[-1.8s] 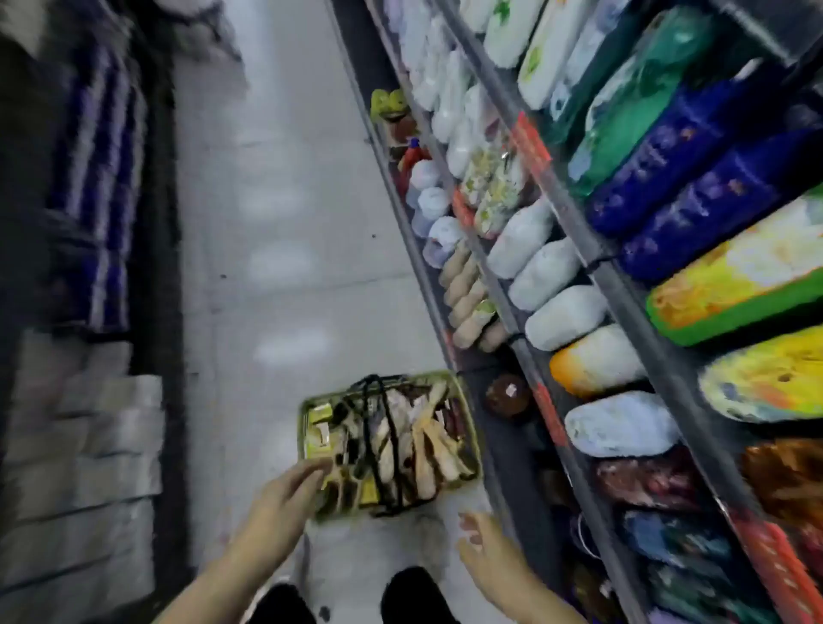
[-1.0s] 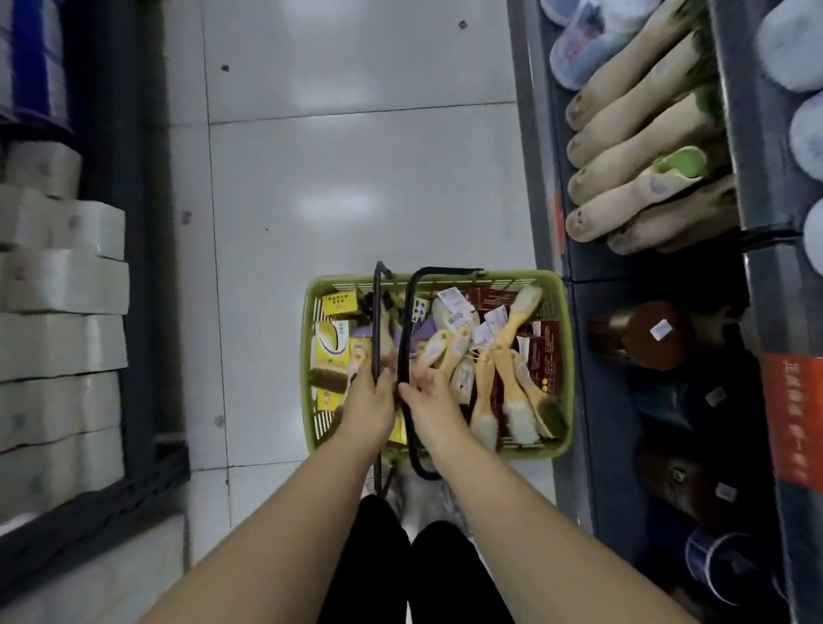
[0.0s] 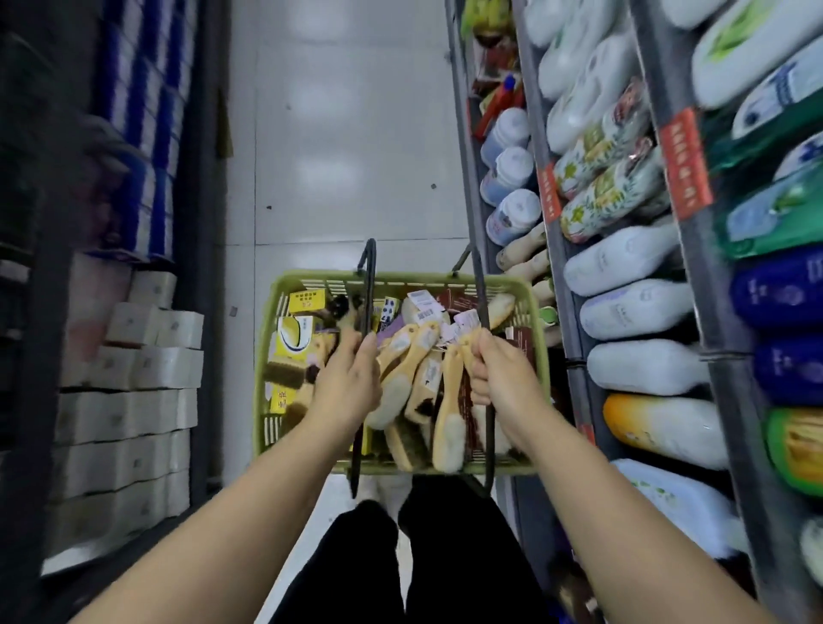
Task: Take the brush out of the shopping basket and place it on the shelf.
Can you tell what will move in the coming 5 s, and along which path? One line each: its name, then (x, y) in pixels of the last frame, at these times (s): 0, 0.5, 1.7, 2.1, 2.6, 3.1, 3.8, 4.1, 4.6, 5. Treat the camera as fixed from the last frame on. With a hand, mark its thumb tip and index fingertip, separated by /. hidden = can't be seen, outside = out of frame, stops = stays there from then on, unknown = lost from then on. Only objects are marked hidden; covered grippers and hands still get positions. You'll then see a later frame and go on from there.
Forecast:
green shopping basket: (404, 373) (442, 134) outside outside outside outside outside outside outside outside
left hand: (372, 330)/(381, 349) (390, 52)/(404, 65) outside outside outside outside outside outside outside outside
right hand: (477, 329)/(470, 349) (497, 66)/(482, 88) outside outside outside outside outside outside outside outside

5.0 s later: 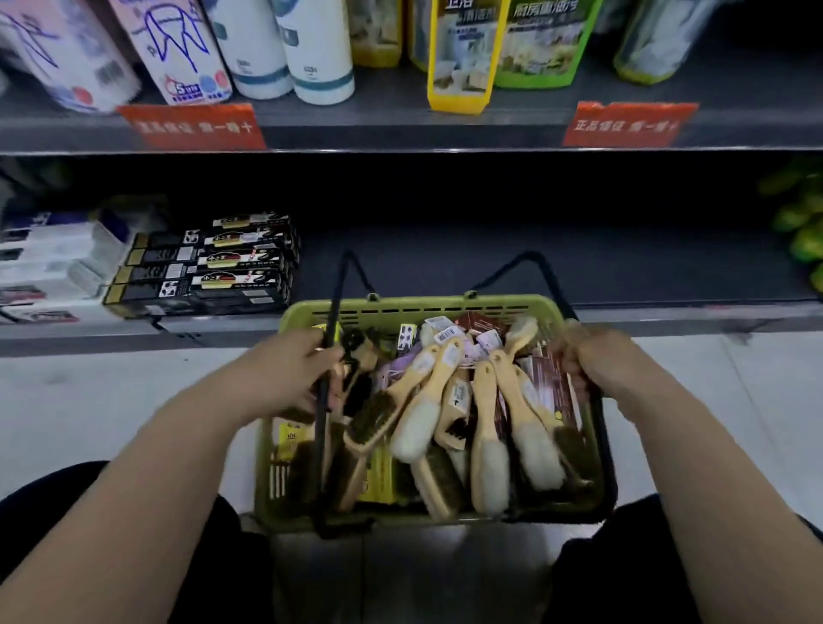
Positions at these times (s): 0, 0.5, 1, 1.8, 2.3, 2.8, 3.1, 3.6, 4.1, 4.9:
white-bristled wooden brush: (426, 403) (426, 403) (426, 403) (302, 310) (299, 315) (335, 340) (354, 358) (379, 382) (363, 346) (344, 318)
brown-bristled wooden brush: (390, 401) (390, 401) (390, 401) (392, 401) (383, 332) (360, 339) (394, 373) (386, 391) (366, 350) (345, 325)
black-tufted wooden brush: (454, 409) (454, 409) (454, 409) (454, 409) (454, 409) (454, 409) (454, 409) (454, 409) (454, 409) (406, 329)
left hand: (337, 348)/(337, 367) (301, 426)/(259, 399) (359, 373)/(368, 365) (291, 305)/(305, 311) (288, 327)/(306, 324) (322, 360)/(333, 348) (333, 396)/(345, 364) (388, 418)/(390, 409) (365, 390)/(374, 372) (355, 348)/(361, 338)
right hand: (564, 331)/(548, 353) (462, 377)/(420, 351) (447, 361)/(422, 359) (420, 383)/(394, 364) (409, 352)/(419, 373) (363, 388)/(363, 373) (377, 408)/(385, 392) (369, 423)/(373, 429) (466, 402)/(425, 397) (398, 349)/(407, 319)

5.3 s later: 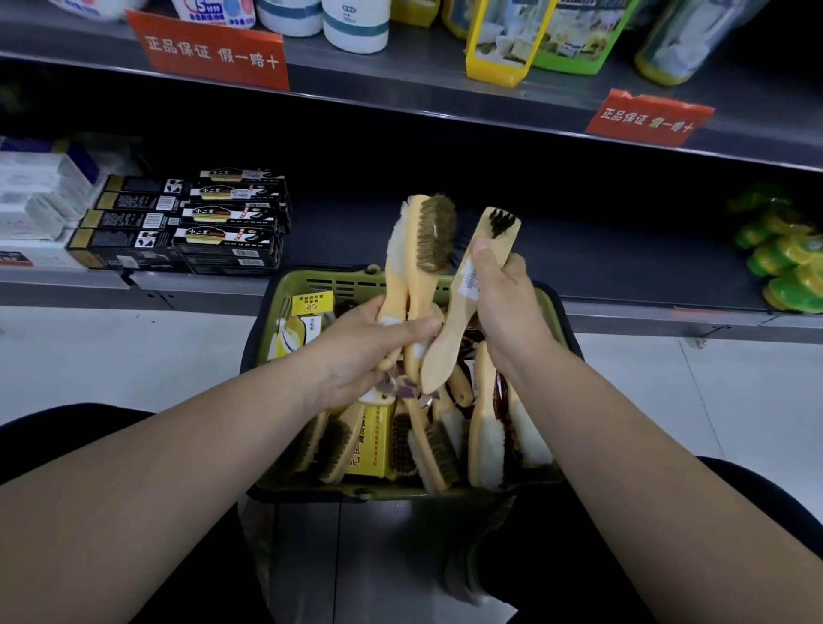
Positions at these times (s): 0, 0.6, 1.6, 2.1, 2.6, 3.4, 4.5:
white-bristled wooden brush: (396, 283) (360, 293) (232, 250) (201, 265) (204, 269) (179, 254) (182, 232)
brown-bristled wooden brush: (426, 279) (387, 281) (263, 243) (229, 250) (233, 260) (207, 241) (212, 221)
black-tufted wooden brush: (467, 296) (425, 315) (273, 257) (238, 246) (246, 253) (222, 233) (229, 221)
double-sided wooden brush: (485, 418) (485, 418) (414, 248) (332, 192) (331, 208) (295, 234) (301, 235)
left hand: (441, 327)/(436, 308) (409, 339)/(397, 311) (291, 290)/(277, 270) (257, 285)/(241, 268) (258, 294)/(242, 276) (241, 273)/(224, 256) (241, 254)/(221, 239)
right hand: (480, 238)/(478, 253) (504, 324)/(489, 328) (436, 293)/(446, 271) (345, 207)/(332, 216) (331, 221)/(331, 226) (293, 250)/(295, 251) (294, 267)/(317, 268)

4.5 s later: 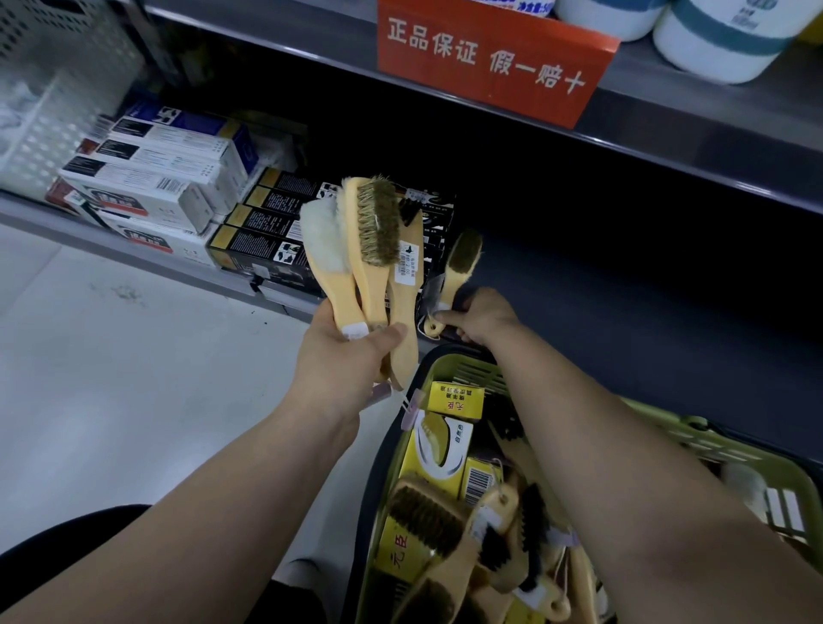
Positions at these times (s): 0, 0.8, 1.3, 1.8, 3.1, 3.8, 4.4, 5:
white-bristled wooden brush: (337, 280) (348, 270) (373, 279) (406, 277) (459, 306) (549, 305) (555, 313) (586, 336)
brown-bristled wooden brush: (373, 268) (390, 275) (421, 286) (514, 279) (506, 301) stops
black-tufted wooden brush: (405, 289) (490, 289) (476, 286) stops
left hand: (400, 324)/(379, 295) (395, 314)/(392, 298) (419, 313)/(408, 303) (420, 297)/(433, 303) (445, 346)/(441, 318) (447, 401)/(453, 347) (489, 433)/(478, 370) (513, 452)/(490, 387)
right hand: (434, 317)/(457, 321) (477, 310)/(477, 297) (466, 298)/(488, 305) (503, 291)/(499, 287) (479, 272)/(463, 306) (530, 323)/(533, 326) (520, 356)/(532, 341) (522, 368)/(518, 374)

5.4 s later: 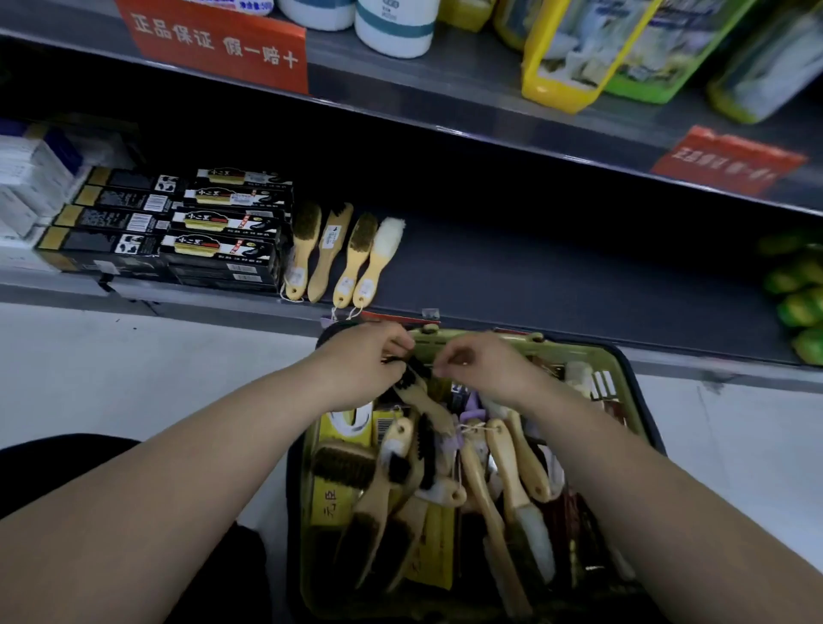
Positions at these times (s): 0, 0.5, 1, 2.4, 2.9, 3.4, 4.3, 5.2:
black-tufted wooden brush: (422, 399) (420, 375) (360, 347) (326, 322) (305, 314) (284, 308) (265, 257) (277, 307)
wooden brush with black side bristles: (422, 457) (422, 457) (427, 451) (355, 329) (333, 314) (314, 298) (297, 238) (310, 288)
brown-bristled wooden brush: (373, 502) (373, 502) (373, 502) (376, 501) (392, 338) (350, 321) (333, 269) (337, 312)
brown-bristled wooden brush: (386, 476) (386, 476) (386, 476) (386, 476) (386, 476) (386, 476) (425, 230) (404, 262)
left hand: (404, 360)/(415, 342) (424, 376)/(425, 401) (363, 331)/(389, 349) (359, 367)/(355, 358) (345, 329)/(358, 335) (354, 361)/(332, 328) (334, 298)/(305, 274) (340, 333)/(323, 311)
right hand: (430, 369)/(430, 372) (437, 410)/(421, 409) (405, 479)/(405, 414) (384, 448)/(391, 448) (392, 407)/(391, 386) (394, 415)/(396, 396) (431, 251)/(413, 240) (388, 289)/(391, 281)

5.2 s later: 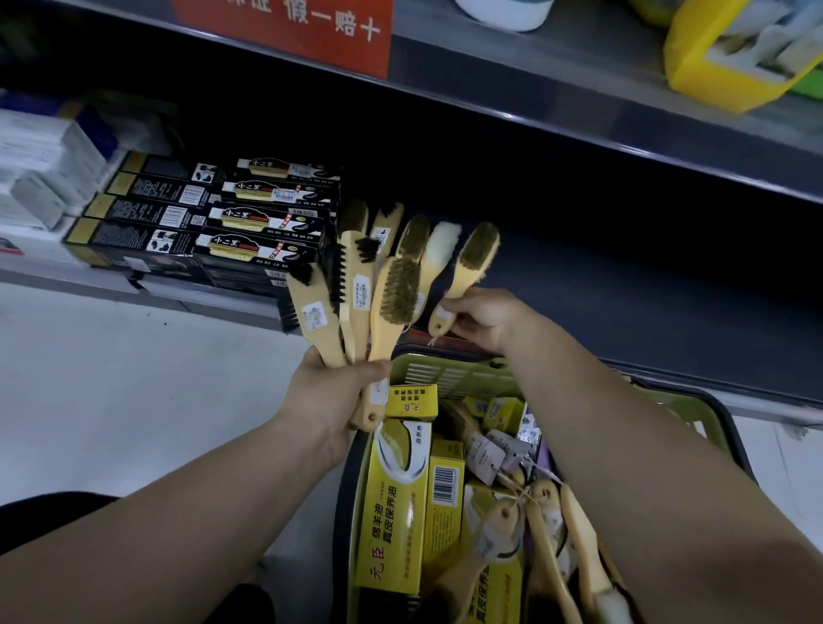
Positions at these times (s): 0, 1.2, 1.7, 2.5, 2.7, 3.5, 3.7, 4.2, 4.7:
black-tufted wooden brush: (319, 328) (335, 290) (348, 299) (474, 279) (530, 297) (508, 281) stops
wooden brush with black side bristles: (358, 309) (369, 277) (381, 282) (392, 289) (386, 289) (388, 287) (376, 281) (348, 240) (339, 251)
brown-bristled wooden brush: (387, 338) (486, 288) (480, 287) (477, 280) stops
left hand: (389, 364)/(371, 336) (370, 309)/(372, 299) (383, 318)/(388, 306) (415, 307)/(419, 305) (383, 303)/(417, 305) (398, 310)/(391, 298) (375, 315)/(378, 292) (348, 327)/(358, 317) (423, 396)/(431, 392)
right hand: (439, 305)/(444, 297) (482, 297)/(474, 293) (476, 289)/(475, 296) (461, 307)/(458, 300) (519, 311)/(517, 306) (448, 267)/(443, 273) (378, 287)/(372, 288) (346, 247)/(368, 247) (442, 372)/(443, 363)

